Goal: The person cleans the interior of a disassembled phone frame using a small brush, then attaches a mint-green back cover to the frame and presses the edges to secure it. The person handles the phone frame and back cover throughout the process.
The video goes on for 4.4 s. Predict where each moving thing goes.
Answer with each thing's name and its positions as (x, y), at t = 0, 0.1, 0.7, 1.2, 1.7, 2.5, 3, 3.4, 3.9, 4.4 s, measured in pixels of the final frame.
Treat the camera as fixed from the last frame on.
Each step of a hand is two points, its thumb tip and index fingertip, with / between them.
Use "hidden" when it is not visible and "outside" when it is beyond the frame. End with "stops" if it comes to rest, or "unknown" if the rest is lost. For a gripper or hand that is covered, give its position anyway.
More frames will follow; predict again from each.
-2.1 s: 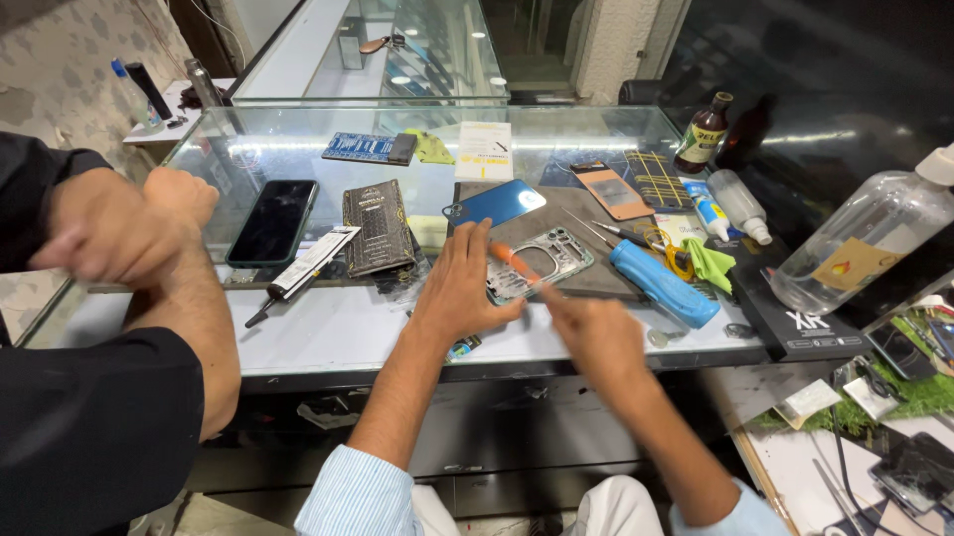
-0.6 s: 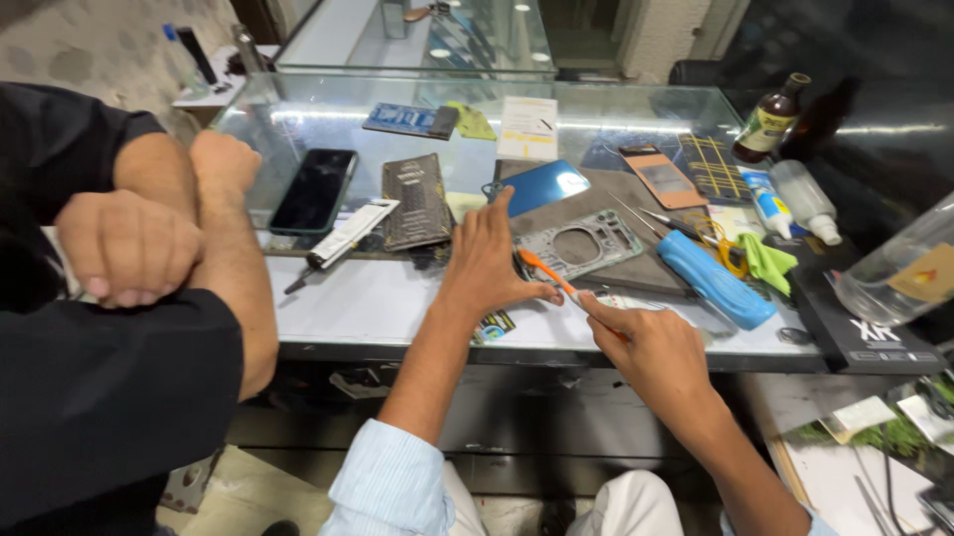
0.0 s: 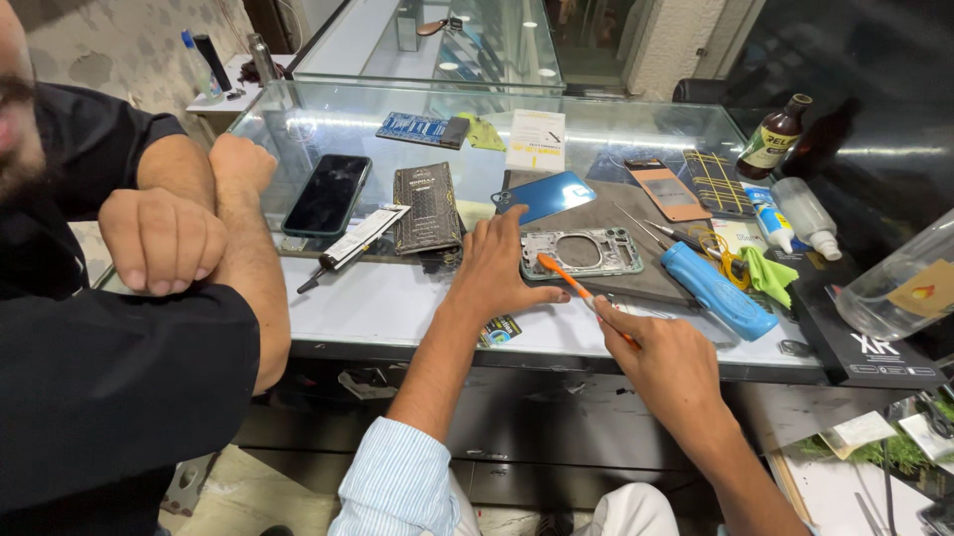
orange toothbrush: (583, 293) (580, 294) (561, 273) (551, 272) (556, 265) (581, 320) (608, 323) (577, 327) stops
left hand: (565, 304)/(520, 206) (565, 305)/(521, 208) (557, 290)/(522, 207) (550, 291)/(522, 209) (545, 295)/(524, 214) (545, 299)/(528, 216) (543, 297)/(528, 220) stops
right hand: (603, 330)/(596, 304) (603, 328)/(595, 300) (577, 299)/(569, 275) (570, 308)/(561, 282) (569, 291)/(562, 268) (602, 369)/(590, 327) (641, 366)/(629, 330) (600, 379)/(592, 345) (591, 381)/(582, 341) (587, 380)/(583, 341)

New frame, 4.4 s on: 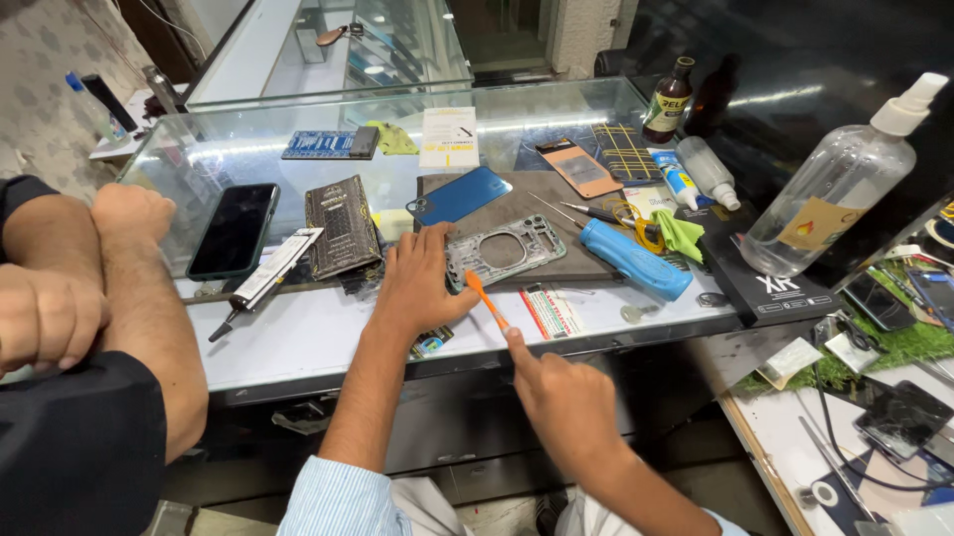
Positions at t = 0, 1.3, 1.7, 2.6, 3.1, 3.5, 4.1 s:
orange toothbrush: (501, 320) (566, 243) (563, 259) (542, 276) (477, 283) (487, 279) (487, 285)
left hand: (471, 297)/(448, 230) (471, 294)/(451, 227) (470, 298)/(449, 234) (479, 297)/(448, 227) (478, 292)/(442, 216) stops
right hand: (525, 370)/(515, 334) (579, 269)/(575, 243) (576, 291)/(570, 251) (558, 319)/(548, 290) (502, 312)/(490, 283) (511, 308)/(496, 272) (512, 326)/(498, 301)

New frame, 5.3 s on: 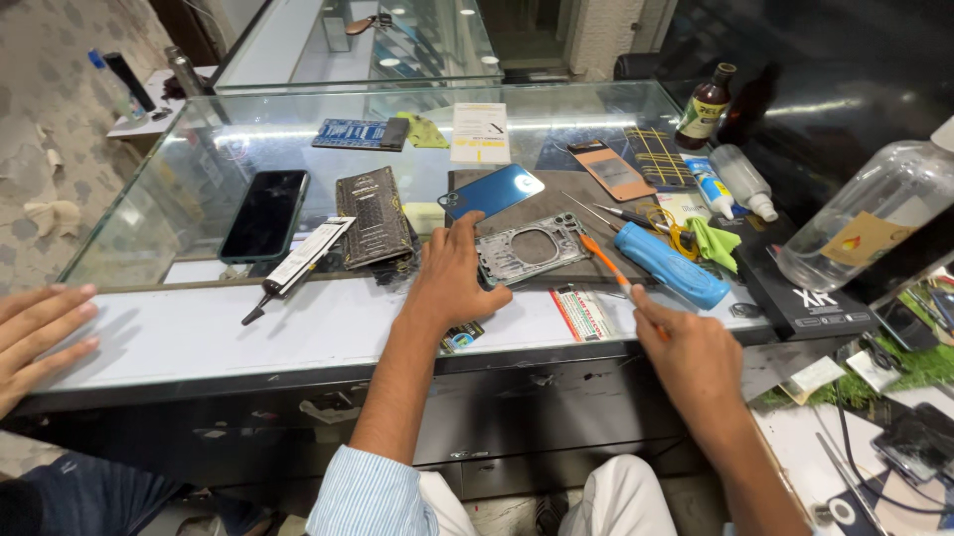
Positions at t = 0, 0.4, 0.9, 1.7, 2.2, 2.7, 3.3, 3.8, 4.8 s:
orange toothbrush: (622, 280) (617, 288) (635, 292) (658, 313) (613, 261) (613, 255) (623, 259) (624, 268) hidden
bare phone frame: (534, 247) (532, 252) (533, 252) (521, 236) (536, 236) (514, 220) (507, 222) (499, 201) (529, 195)
left hand: (500, 294)/(474, 216) (502, 295)/(472, 218) (498, 297)/(476, 217) (506, 280)/(481, 221) (505, 262)/(483, 254) (483, 240)/(474, 224) (474, 240)/(460, 218) (465, 229)/(456, 210) (531, 232)/(530, 226)
right hand: (633, 321)/(630, 302) (627, 323)/(624, 307) (641, 332)/(639, 303) (675, 370)/(675, 325) (599, 297)/(607, 265) (598, 295)/(610, 261) (599, 297)/(614, 267) (605, 298)/(616, 270) (544, 233)/(548, 219)

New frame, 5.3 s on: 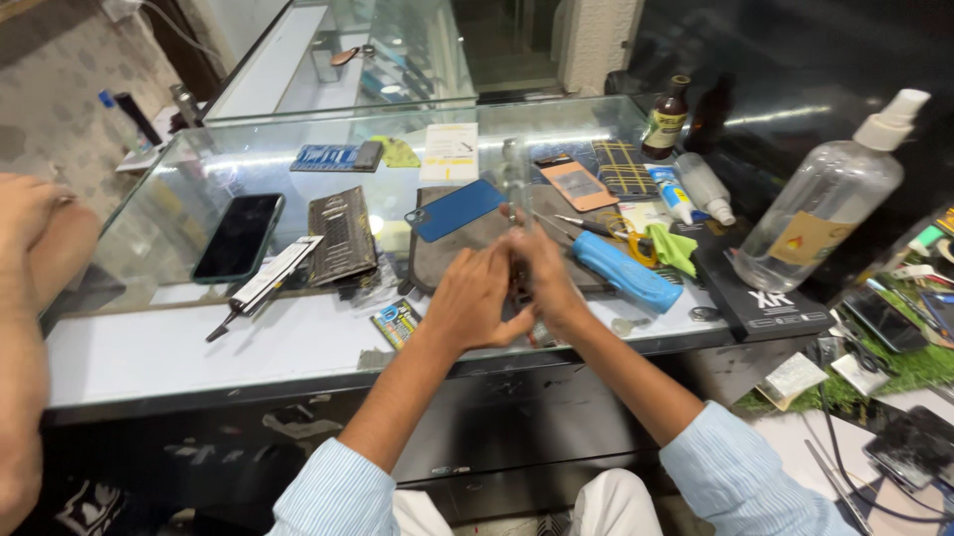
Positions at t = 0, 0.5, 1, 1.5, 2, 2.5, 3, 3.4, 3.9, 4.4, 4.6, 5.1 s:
bare phone frame: (516, 216) (563, 203) (526, 214) (522, 215) (513, 217) (528, 207) (552, 185) (470, 189) (459, 201) (456, 208) (455, 204) (468, 195)
mint-green back cover with blue inner side: (459, 210) (459, 210) (460, 207) (462, 209) (459, 210) (458, 202) (420, 200) (412, 202) (426, 197) (449, 207) (451, 206) (464, 200)
left hand: (530, 311)/(514, 250) (486, 239)/(473, 212) (466, 252)/(425, 203) (465, 248)/(417, 210) (463, 252)/(419, 212) (459, 226)/(406, 164) (388, 159)/(341, 139) (401, 164)/(376, 145) (415, 166)/(398, 147) (420, 167)/(400, 147) (419, 168)/(399, 147) (429, 170)/(402, 148)
right hand: (512, 234)/(502, 208) (569, 203)/(529, 195) (575, 213)/(487, 208) (572, 213)/(477, 216) (547, 218)/(479, 217) (548, 210)/(502, 200) (558, 202)/(531, 187) (483, 195)/(466, 194) (468, 210)/(457, 203) (459, 219)/(453, 203) (460, 222)/(452, 205) (472, 211)/(453, 216)

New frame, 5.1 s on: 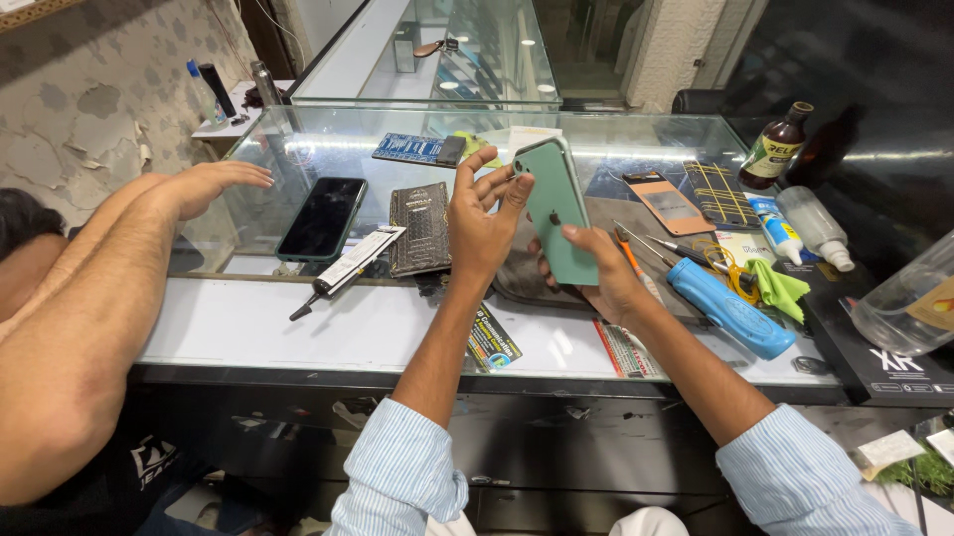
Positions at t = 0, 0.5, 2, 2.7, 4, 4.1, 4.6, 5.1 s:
bare phone frame: (562, 210) (571, 204) (558, 229) (562, 231) (568, 215) (570, 218) (551, 213) (565, 216)
mint-green back cover with blue inner side: (556, 214) (567, 208) (558, 225) (565, 228) (668, 205) (662, 205) (597, 218) (582, 221)
left hand: (528, 180)/(495, 153) (538, 195)/(527, 168) (528, 197)/(523, 184) (530, 193)/(526, 183) (538, 197)/(543, 182) (540, 199)/(546, 183) (533, 197)/(534, 183) (546, 208)/(546, 192)
right hand: (568, 229)/(539, 230) (598, 204)/(543, 213) (600, 199)/(563, 199) (574, 212)/(584, 183) (660, 179)/(650, 196) (660, 184)/(651, 200) (610, 191)/(613, 173) (593, 194)/(601, 172)

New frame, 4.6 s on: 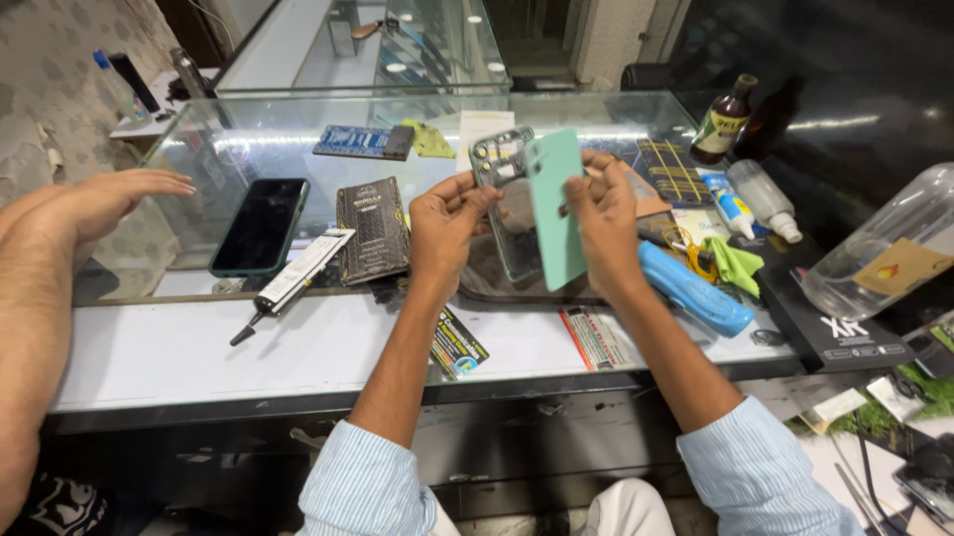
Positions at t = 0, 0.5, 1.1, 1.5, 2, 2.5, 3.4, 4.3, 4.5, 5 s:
bare phone frame: (511, 205) (526, 208) (533, 207) (538, 207) (536, 207) (530, 209) (518, 208) stops
mint-green back cover with blue inner side: (559, 208) (543, 212) (544, 210) (544, 210) (540, 209) (533, 209) (518, 208) stops
left hand: (491, 190)/(492, 174) (505, 201)/(505, 184) (511, 203)/(515, 190) (513, 203)/(517, 188) (514, 203)/(519, 190) (505, 196)/(509, 184) (490, 187)/(490, 170) (484, 185)/(483, 166) (512, 208)/(481, 162) (543, 251)/(472, 157)
right hand: (571, 180)/(572, 160) (554, 184)/(560, 160) (555, 185)/(564, 162) (555, 184)/(566, 161) (549, 186)/(563, 163) (542, 189)/(562, 155) (555, 186)/(545, 172) (542, 194)/(542, 177) stops

